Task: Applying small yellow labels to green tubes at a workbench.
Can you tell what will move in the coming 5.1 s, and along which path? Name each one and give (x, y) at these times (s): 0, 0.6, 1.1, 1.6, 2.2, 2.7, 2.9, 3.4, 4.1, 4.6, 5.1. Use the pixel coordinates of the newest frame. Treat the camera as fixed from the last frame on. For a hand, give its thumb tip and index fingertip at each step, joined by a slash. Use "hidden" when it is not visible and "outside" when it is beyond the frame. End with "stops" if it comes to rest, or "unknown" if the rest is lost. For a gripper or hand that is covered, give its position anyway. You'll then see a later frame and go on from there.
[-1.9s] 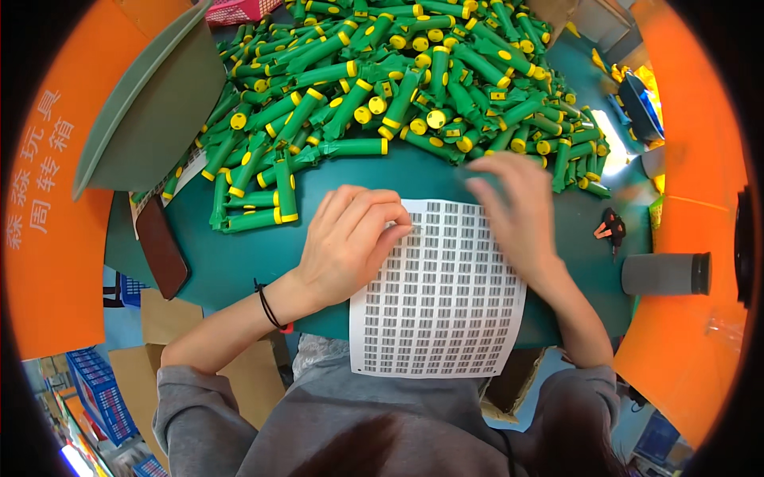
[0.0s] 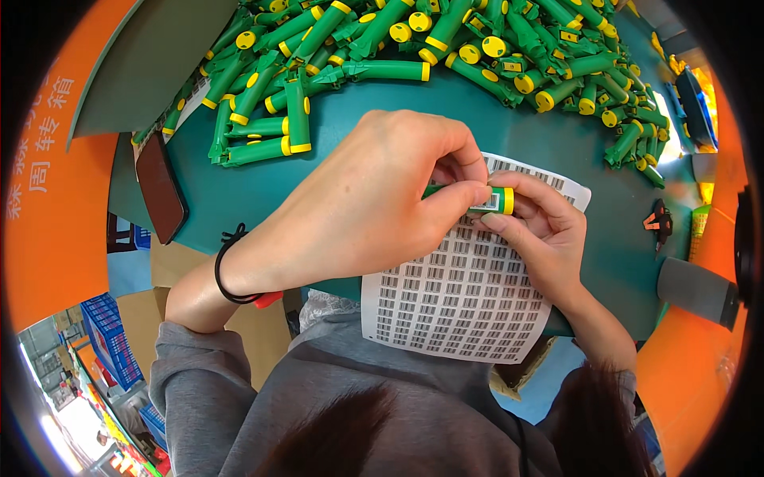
white sheet of barcode labels: (463, 268) (463, 268) (463, 268) (464, 258) (459, 267) (456, 266) (461, 268) (473, 220) (471, 226) stops
green tube with yellow cap: hidden hidden hidden hidden hidden hidden hidden hidden (498, 157) (482, 191) (486, 184)
small barcode label: hidden hidden hidden hidden hidden hidden (496, 174) (493, 140) (483, 78) (541, 85) (501, 167)
left hand: (472, 193)/(466, 184) (491, 211)/(471, 174) (498, 208)/(489, 211) (288, 56)/(277, 12) (465, 182)/(479, 157) (464, 192)/(484, 166) (450, 190)/(480, 170) (458, 182)/(467, 168) (476, 178)/(446, 70) (493, 210)/(486, 55) (463, 150)/(463, 130)
right hand: (492, 221)/(490, 173) (496, 223)/(491, 176) (493, 227)/(495, 178) (509, 183)/(512, 168) (517, 181)/(511, 177) (509, 191)/(504, 181) (512, 186)/(502, 181) (504, 118)/(510, 89) (526, 184)/(517, 144) (493, 216)/(488, 163) (503, 209)/(509, 154)

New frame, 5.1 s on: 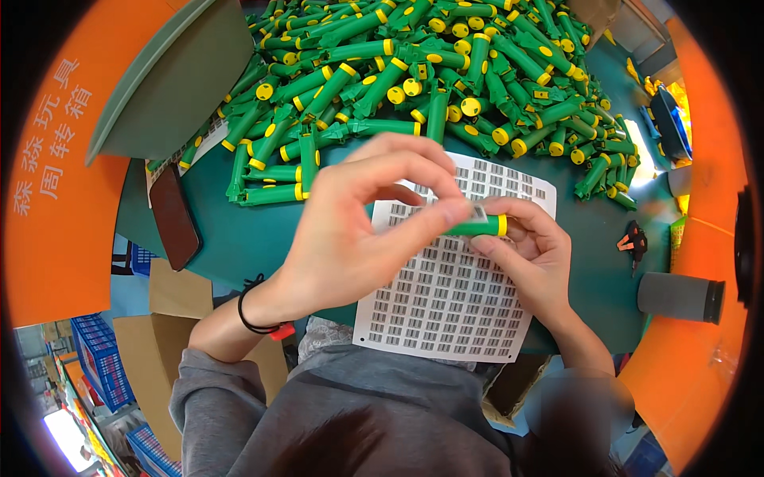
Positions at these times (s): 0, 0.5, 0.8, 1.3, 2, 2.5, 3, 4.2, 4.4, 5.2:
white sheet of barcode labels: (451, 265) (451, 265) (451, 265) (451, 265) (455, 256) (440, 281) (438, 283) (447, 265) stops
green tube with yellow cap: (466, 225) (454, 231) (456, 231) (454, 233) (167, 16) hidden hidden hidden hidden hidden
green tube with yellow cap: hidden hidden hidden hidden hidden hidden hidden (484, 188) (479, 208) (471, 217)
small barcode label: (474, 212) (479, 232) (480, 232) (481, 232) hidden hidden hidden hidden hidden hidden
small barcode label: hidden hidden hidden hidden hidden hidden (477, 190) (459, 122) (473, 150) (484, 183)
left hand: (445, 201)/(444, 186) (465, 229)/(459, 220) (467, 229)/(461, 217) (462, 233)/(458, 217) (162, 24)/(172, 29) (462, 205)/(471, 180) (450, 200)/(460, 189) (460, 192)/(441, 117) (451, 167)/(446, 132) (466, 202)/(469, 170)
right hand: (481, 245)/(485, 199) (482, 252)/(483, 206) (484, 253)/(484, 206) (484, 255)/(484, 210) (503, 204)/(514, 159) (497, 210)/(507, 181) (493, 207)/(491, 197) (512, 222)/(516, 186) (506, 231)/(503, 191) (495, 233)/(492, 192)

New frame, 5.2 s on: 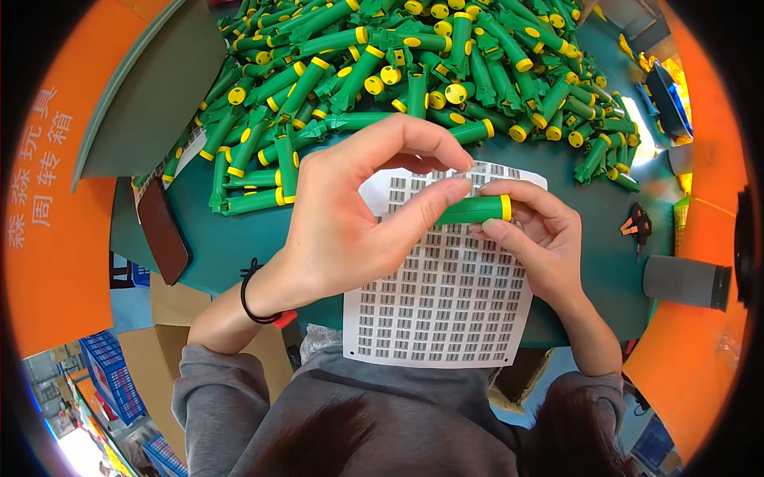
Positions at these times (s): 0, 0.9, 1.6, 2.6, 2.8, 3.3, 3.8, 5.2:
white sheet of barcode labels: (439, 270) (439, 270) (439, 270) (440, 260) (438, 262) (424, 281) (420, 286) (421, 273)
green tube with yellow cap: (463, 211) (457, 212) (453, 216) (228, 23) hidden hidden hidden hidden
green tube with yellow cap: (463, 134) (463, 134) (463, 134) (463, 134) (463, 134) (463, 134) (463, 134) (466, 186)
small barcode label: (473, 176) (488, 213) (484, 216) hidden hidden hidden hidden hidden
small barcode label: hidden hidden hidden hidden hidden hidden (467, 196) (470, 134)
left hand: (454, 198)/(455, 163) (469, 214)/(466, 201) (466, 216)/(462, 204) (189, 66)/(217, 59) (82, 68)/(82, 57) (442, 207)/(463, 192) (433, 205)/(449, 193) (464, 208)/(447, 135)
right hand: (490, 227)/(485, 183) (488, 235)/(491, 184) (485, 240)/(482, 192) (502, 220)/(513, 160) (500, 204)/(507, 167) (494, 205)/(487, 200) (490, 203)/(484, 197) (499, 222)/(505, 170)

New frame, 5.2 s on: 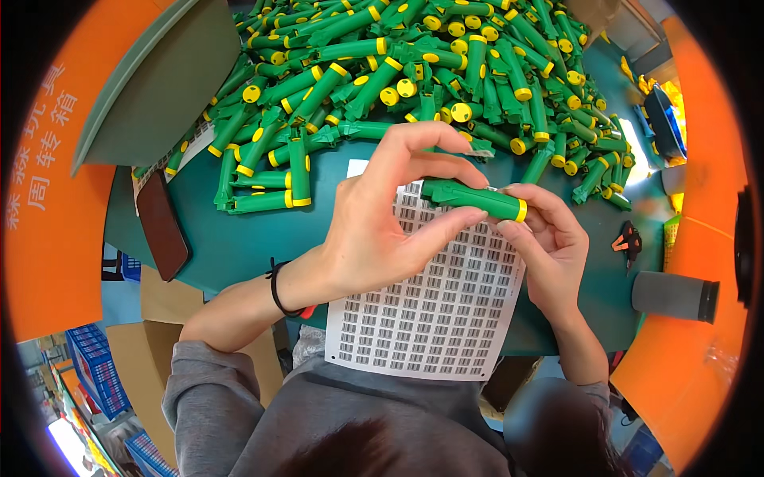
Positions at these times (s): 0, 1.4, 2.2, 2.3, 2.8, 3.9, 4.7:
green tube with yellow cap: (474, 199) (468, 222) (141, 38) hidden hidden hidden hidden
green tube with yellow cap: (537, 165) (537, 165) (537, 165) (537, 165) (537, 165) (549, 156) (466, 222)
small barcode label: (481, 151) (489, 225) hidden hidden hidden hidden hidden
small barcode label: hidden hidden hidden hidden (479, 204) hidden (479, 233)
left hand: (471, 220)/(461, 151) (491, 232)/(471, 217) (177, 36)/(176, 19) (375, 137)/(390, 107) (445, 216)/(469, 202) (451, 200)/(463, 190) (469, 227)/(463, 220)
right hand: (499, 235)/(508, 186) (500, 242)/(501, 205) (502, 218)/(511, 194) (501, 213)/(510, 195) (490, 213)/(487, 205) (543, 170)/(567, 156) (485, 247)/(490, 205)

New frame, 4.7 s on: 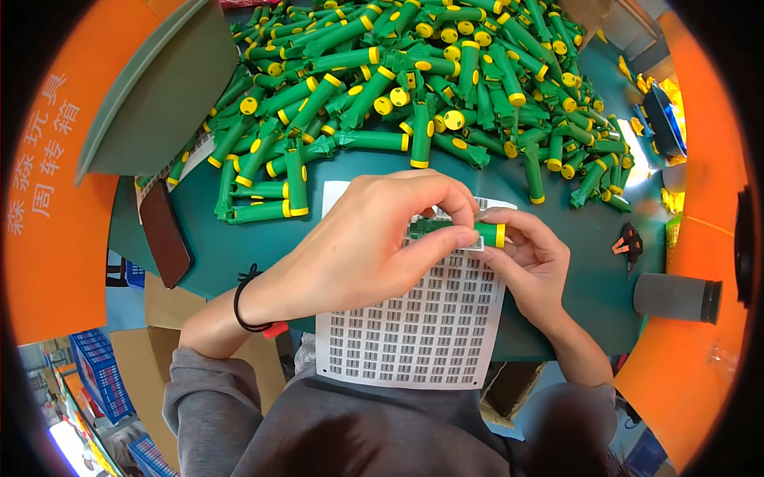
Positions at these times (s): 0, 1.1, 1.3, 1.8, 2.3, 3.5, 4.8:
green tube with yellow cap: (458, 233) (452, 252) (451, 244) hidden hidden hidden hidden
green tube with yellow cap: (534, 173) (534, 173) (534, 173) (534, 173) (534, 173) (464, 237) hidden
small barcode label: (500, 221) (500, 221) (493, 216) (479, 207) (482, 216) (489, 244) hidden
left hand: (462, 237)/(457, 230) (472, 258)/(461, 253) (471, 253)/(469, 239) (331, 118)/(342, 87) (455, 223)/(469, 213) (476, 239)/(469, 231) unknown
right hand: (482, 255)/(486, 214) (478, 266)/(477, 232) (473, 263)/(476, 218) (499, 216)/(500, 209) (499, 216)/(494, 213) (491, 259)/(497, 223) (485, 238)/(505, 186)

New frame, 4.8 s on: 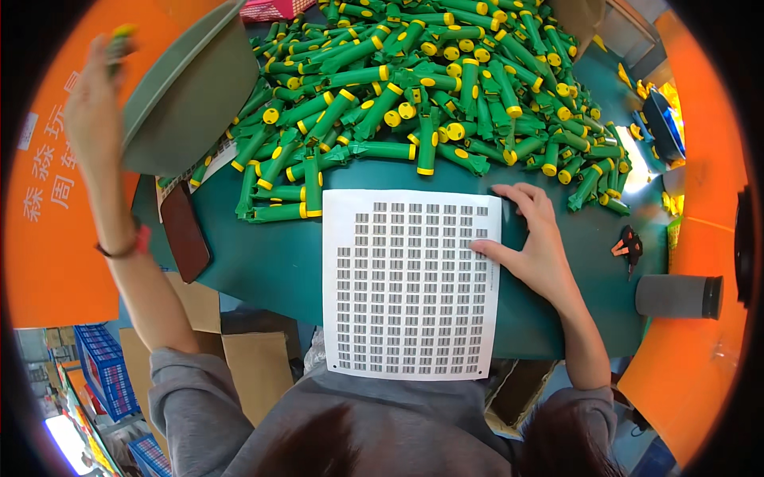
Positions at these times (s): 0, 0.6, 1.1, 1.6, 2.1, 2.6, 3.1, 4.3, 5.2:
white sheet of barcode labels: (412, 284) (406, 283) (415, 287) (413, 288) (416, 288) (415, 287) (416, 287) (424, 289) (430, 279)
small barcode label: hidden hidden hidden hidden hidden hidden (483, 215) hidden (448, 183)
left hand: (103, 51)/(121, 32) (465, 235)/(482, 208) (470, 228)/(482, 201) (472, 227)/(477, 206) (469, 227)/(473, 204) (472, 227)/(471, 206) (467, 223)/(468, 210) (478, 230)/(479, 216) (437, 209)/(436, 177)
right hand: (486, 240)/(504, 191) (493, 232)/(491, 201) (499, 233)/(514, 201) (500, 236)/(518, 212) (500, 238)/(519, 216) (501, 238)/(522, 218) (498, 233)/(518, 213) (554, 155)/(569, 150) (488, 240)/(493, 205)

